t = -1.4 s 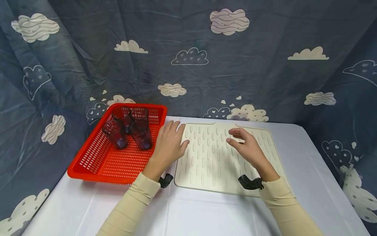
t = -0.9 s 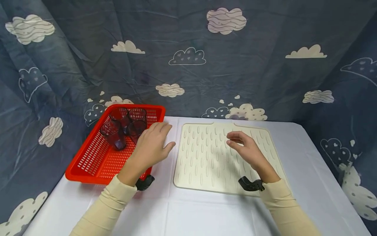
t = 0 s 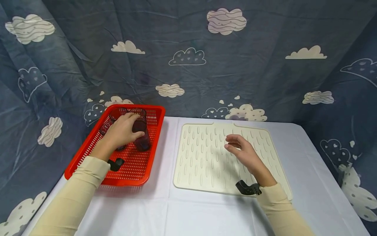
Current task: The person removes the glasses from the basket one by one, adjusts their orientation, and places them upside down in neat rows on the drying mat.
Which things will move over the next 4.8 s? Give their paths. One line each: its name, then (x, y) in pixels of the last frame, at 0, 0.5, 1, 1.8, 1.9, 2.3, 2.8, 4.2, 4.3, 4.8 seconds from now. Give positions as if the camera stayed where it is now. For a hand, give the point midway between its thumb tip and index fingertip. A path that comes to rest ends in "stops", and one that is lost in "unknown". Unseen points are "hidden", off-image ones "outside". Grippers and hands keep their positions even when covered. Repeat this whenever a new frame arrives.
smoky blue-gray drinking glass: (141, 136) (141, 136) (141, 136) (143, 137) (143, 137) (142, 137) (141, 139) (133, 126) (133, 123) (144, 114)
left hand: (148, 125) (148, 128) (149, 129) (148, 135) (148, 136) (146, 136) (146, 138) (133, 120) (132, 116) (139, 108)

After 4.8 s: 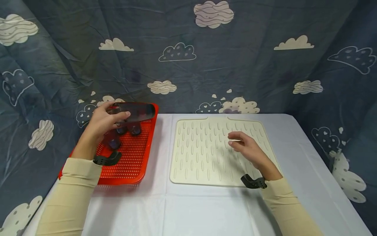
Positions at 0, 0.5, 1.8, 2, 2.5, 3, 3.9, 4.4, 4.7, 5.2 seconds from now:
smoky blue-gray drinking glass: (134, 112) (152, 107) (197, 126) (203, 127) (209, 134) (211, 137) (210, 138) (213, 135) (215, 129) (227, 116)
left hand: (131, 106) (148, 102) (190, 121) (196, 122) (201, 128) (203, 131) (203, 133) (204, 129) (201, 124) (187, 128)
right hand: (233, 138) (236, 138) (241, 139) (239, 137) (235, 135) (229, 136) (226, 138) (228, 133) (231, 126) (243, 112)

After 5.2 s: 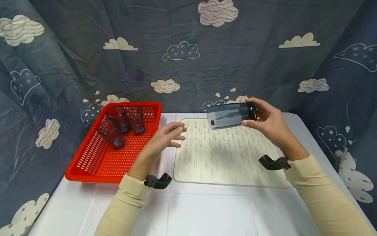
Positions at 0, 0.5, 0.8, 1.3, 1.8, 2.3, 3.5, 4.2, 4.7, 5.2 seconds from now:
smoky blue-gray drinking glass: (231, 115) (247, 113) (255, 110) (260, 114) (262, 120) stops
left hand: (190, 127) (184, 127) (184, 128) (183, 126) (185, 128) (186, 130) (185, 132) (170, 130) (134, 116) (119, 121)
right hand: (247, 111) (259, 102) (265, 99) (268, 105) (268, 110) (265, 110) (264, 110) (266, 109) (266, 113) (255, 113)

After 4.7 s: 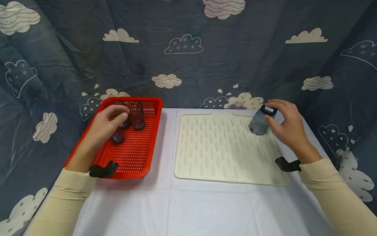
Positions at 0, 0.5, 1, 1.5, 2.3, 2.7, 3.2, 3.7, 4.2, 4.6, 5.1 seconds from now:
smoky blue-gray drinking glass: (114, 132) (114, 132) (111, 130) (112, 129) (112, 131) (112, 132) (111, 131) (106, 117) (118, 112) (140, 113) (171, 116)
left hand: (135, 111) (119, 116) (118, 122) (118, 122) (120, 127) (121, 130) (115, 128) (104, 112) (115, 107) (136, 108) (166, 110)
right hand: (270, 111) (259, 111) (246, 118) (240, 122) (243, 126) (245, 126) (255, 127) (257, 125) (257, 126) (255, 127) (250, 129)

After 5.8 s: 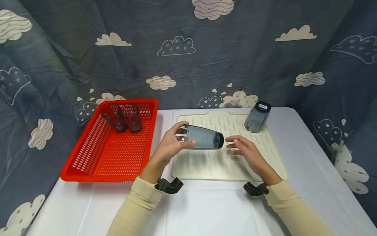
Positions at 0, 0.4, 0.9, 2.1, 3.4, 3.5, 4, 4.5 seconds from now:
smoky blue-gray drinking glass: (201, 138) (211, 145) (212, 147) (227, 107) (228, 117) stops
left hand: (198, 132) (205, 139) (205, 141) (195, 141) (193, 144) stops
right hand: (234, 139) (227, 145) (225, 146) (242, 104) (232, 107) stops

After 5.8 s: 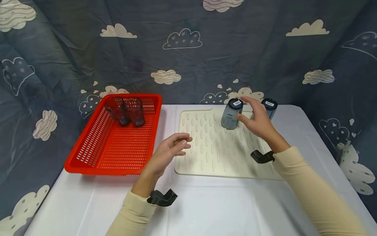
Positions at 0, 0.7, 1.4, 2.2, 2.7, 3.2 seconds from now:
left hand: (194, 138) (160, 124) (136, 106) (120, 105) stops
right hand: (244, 106) (240, 127) (224, 137) (218, 143) (220, 145) (225, 145)

